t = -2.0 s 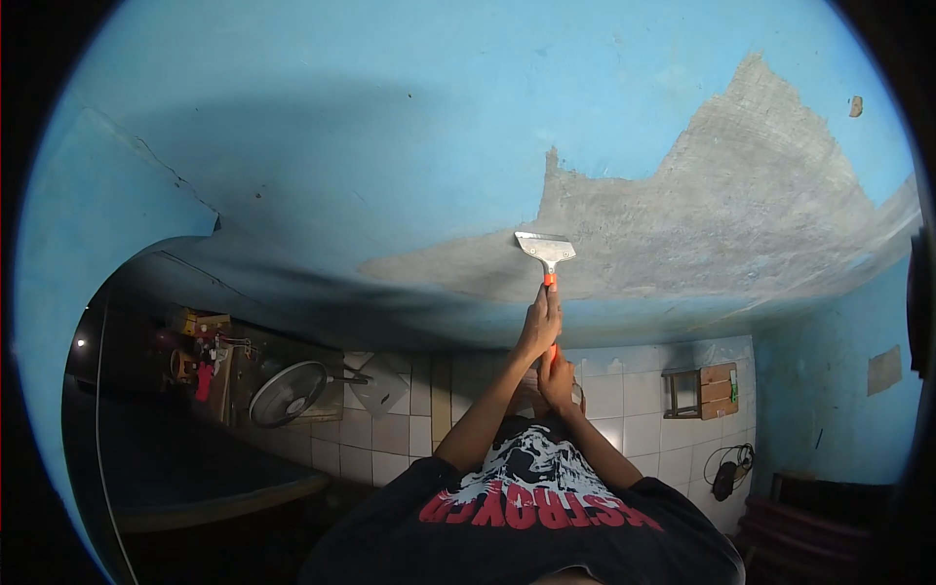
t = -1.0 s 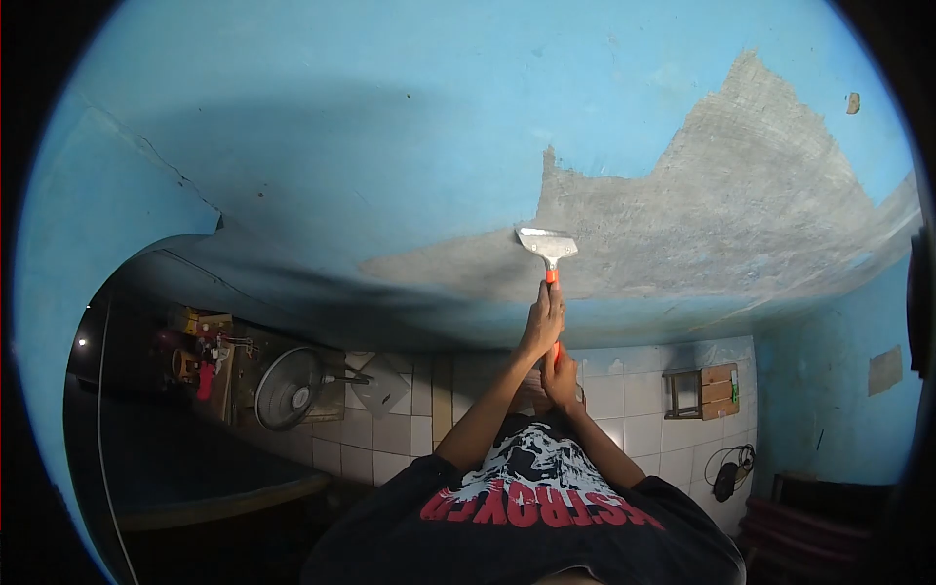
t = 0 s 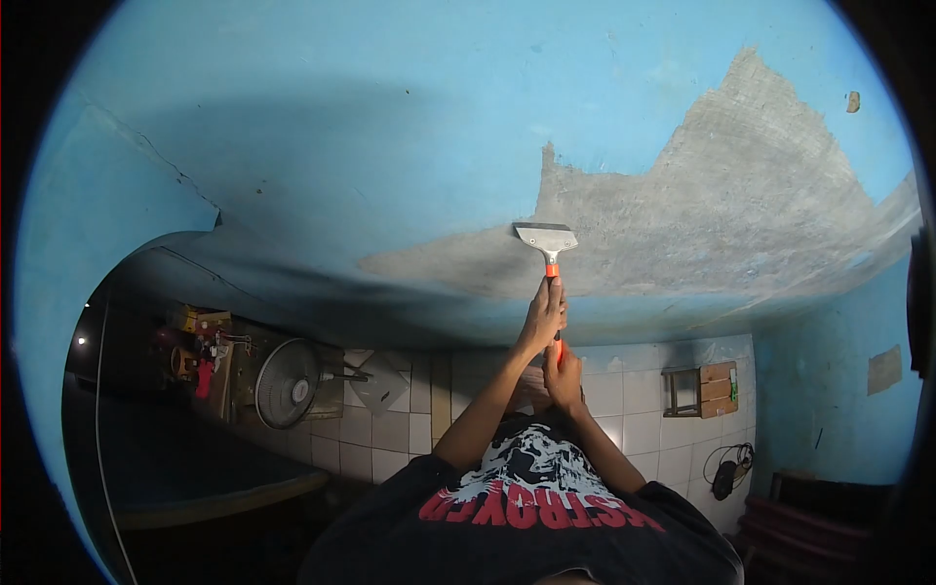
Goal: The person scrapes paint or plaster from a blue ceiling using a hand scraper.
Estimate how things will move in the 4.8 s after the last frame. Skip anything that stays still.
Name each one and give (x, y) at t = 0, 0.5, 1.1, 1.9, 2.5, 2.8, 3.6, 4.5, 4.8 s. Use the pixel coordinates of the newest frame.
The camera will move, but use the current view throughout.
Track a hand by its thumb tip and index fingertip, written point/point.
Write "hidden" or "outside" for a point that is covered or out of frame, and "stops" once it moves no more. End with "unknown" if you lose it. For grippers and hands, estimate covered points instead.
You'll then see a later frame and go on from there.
metal scraper with orange and black handle: (551, 271) (549, 274) (552, 261) (554, 264) (557, 265) (563, 273) (544, 273) (567, 255) (557, 275)
left hand: (557, 280)/(562, 296) (555, 278)/(559, 295) (556, 275)/(562, 286) (559, 275)/(567, 291) (561, 276)/(571, 293) (567, 282)/(575, 299) (550, 280)/(562, 292) (570, 270)/(572, 279) (561, 282)/(564, 301)
right hand: (549, 345)/(549, 353) (546, 342)/(546, 350) (549, 338)/(547, 346) (552, 336)/(553, 344) (557, 339)/(554, 354) (558, 346)/(554, 357) (548, 341)/(548, 353) (549, 336)/(549, 332) (547, 349)/(547, 348)

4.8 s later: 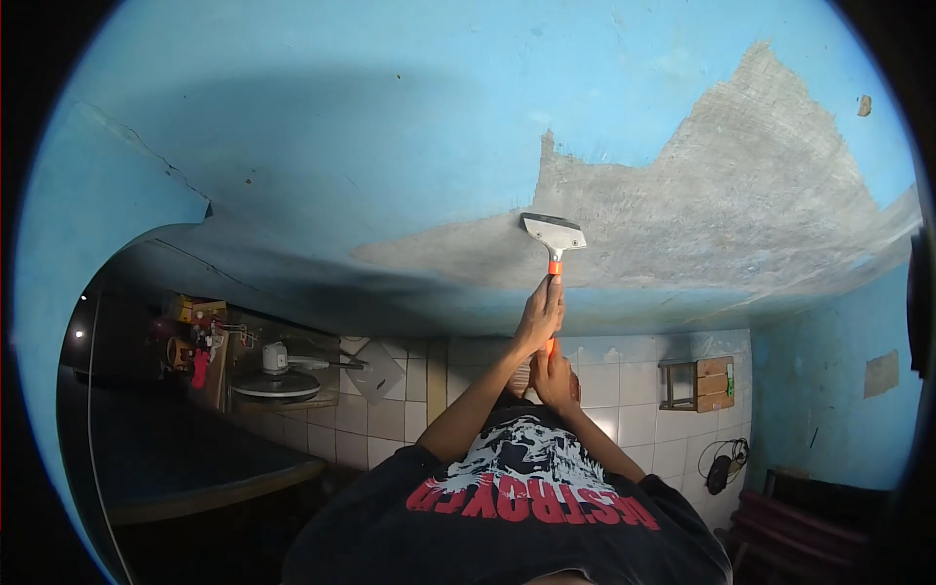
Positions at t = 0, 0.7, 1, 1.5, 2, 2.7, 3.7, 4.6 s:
metal scraper with orange and black handle: (554, 268) (560, 263) (563, 241) (565, 241) (559, 267) (560, 268) (569, 233) (567, 251)
left hand: (558, 275)/(561, 295) (562, 274)/(566, 290) (570, 264)/(565, 271) (570, 255)/(572, 272) (569, 271)/(567, 289) (563, 276)/(568, 289) (570, 256)/(573, 275) (570, 268)/(575, 286)
right hand: (543, 342)/(543, 341) (544, 342)/(544, 344) (544, 325)/(543, 329) (549, 325)/(545, 332) (548, 341)/(547, 344) (547, 342)/(545, 344) (554, 324)/(553, 329) (554, 331)/(554, 338)

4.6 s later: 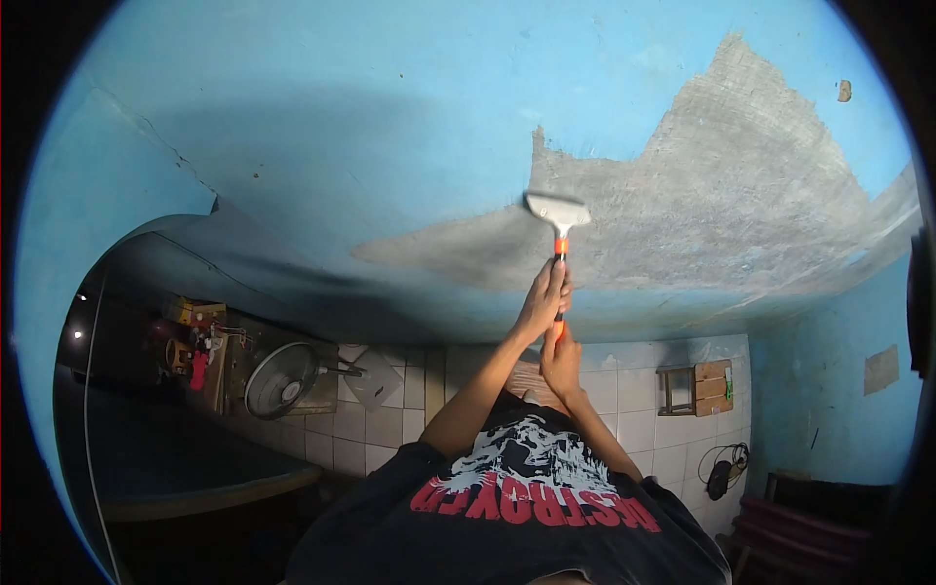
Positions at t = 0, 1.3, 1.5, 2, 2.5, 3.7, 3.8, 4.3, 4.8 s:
metal scraper with orange and black handle: (560, 246) (563, 237) (559, 240) (558, 253) (563, 228) (563, 227) (565, 215) (561, 248) (559, 246)
left hand: (563, 260)/(568, 279) (564, 255)/(570, 274) (561, 256)/(569, 274) (561, 262)/(567, 282) (565, 249)/(572, 268) (563, 245)/(569, 268) (565, 236)/(571, 260) (563, 259)/(570, 280) (562, 257)/(568, 278)

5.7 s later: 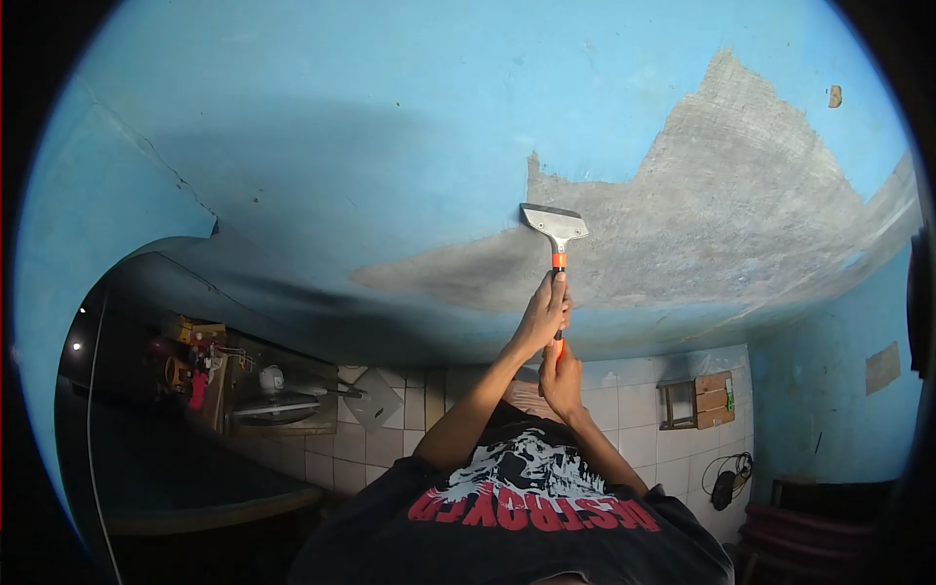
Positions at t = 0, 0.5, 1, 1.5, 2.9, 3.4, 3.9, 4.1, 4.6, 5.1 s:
metal scraper with orange and black handle: (559, 260) (557, 260) (559, 266) (555, 266) (555, 267) (561, 279) (557, 260) (560, 245) (557, 266) (559, 256)
left hand: (562, 275)/(566, 295) (562, 272)/(566, 292) (562, 273)/(566, 292) (559, 278)/(563, 300) (559, 279)/(565, 296) (559, 295)/(569, 304) (557, 280)/(566, 290) (559, 271)/(569, 279) (559, 281)/(570, 289) (558, 278)/(569, 286)

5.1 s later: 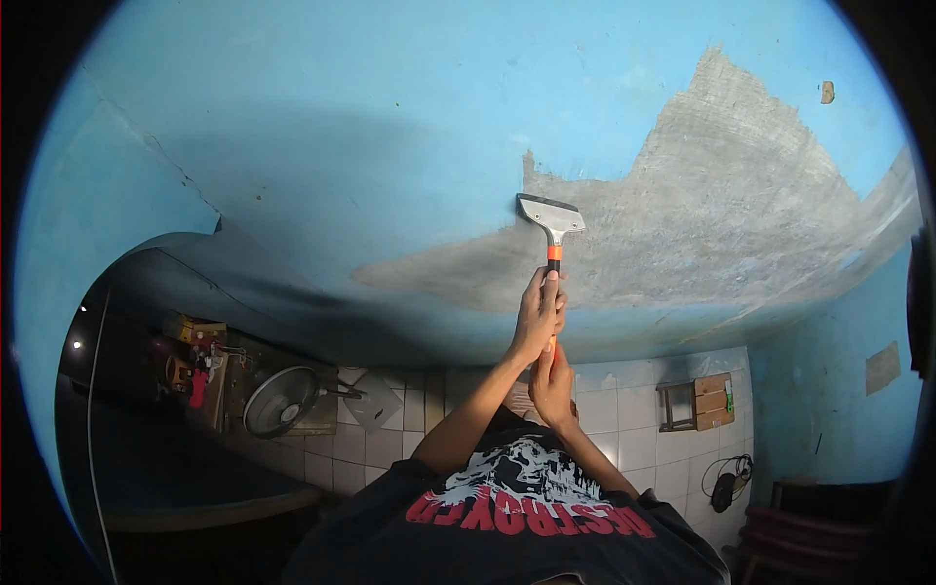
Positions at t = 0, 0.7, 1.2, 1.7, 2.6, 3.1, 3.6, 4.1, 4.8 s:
metal scraper with orange and black handle: (554, 253) (557, 248) (554, 243) (553, 258) (558, 240) (560, 220) (555, 242) (555, 253) (552, 259)
left hand: (554, 274)/(565, 283) (556, 272)/(568, 280) (553, 269)/(566, 276) (553, 272)/(566, 279) (557, 261)/(569, 268) (557, 249)/(574, 253) (556, 259)/(564, 271) (554, 267)/(565, 282) (551, 273)/(564, 285)
right hand: (547, 347)/(539, 354) (548, 346)/(543, 352) (546, 340)/(541, 348) (546, 344)/(541, 351) (550, 334)/(544, 339) (547, 326)/(542, 332) (546, 336)/(541, 342) (548, 340)/(543, 350) (545, 344)/(538, 354)

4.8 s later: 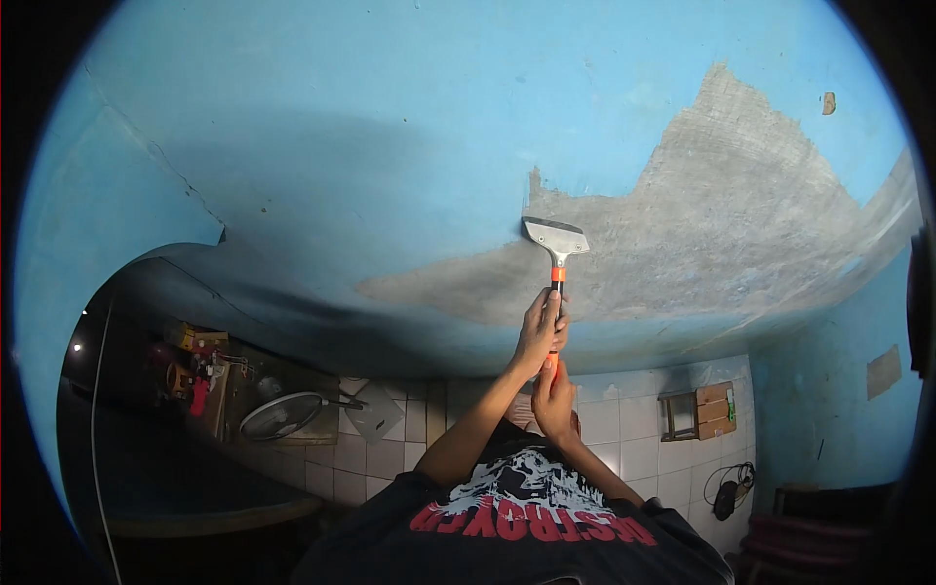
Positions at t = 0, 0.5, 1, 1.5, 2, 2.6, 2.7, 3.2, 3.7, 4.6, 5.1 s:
metal scraper with orange and black handle: (557, 275) (564, 250) (564, 237) (563, 263) (567, 250) (566, 252) (566, 264) (568, 243) (564, 259) (561, 267) (567, 237)
left hand: (557, 288)/(569, 301) (560, 272)/(574, 286) (561, 266)/(575, 278) (563, 278)/(576, 290) (567, 269)/(580, 279) (568, 271)/(578, 283) (569, 279)/(579, 291) (569, 267)/(581, 278) (568, 276)/(579, 288) (562, 286)/(574, 297) (567, 265)/(581, 267)
right hand: (550, 359)/(543, 368) (553, 349)/(546, 359) (552, 341)/(545, 353) (556, 352)/(551, 360) (562, 348)/(558, 356) (560, 348)/(553, 360) (561, 356)/(553, 368) (565, 349)/(555, 363) (559, 355)/(554, 365) (553, 364)/(543, 377) (559, 345)/(551, 359)

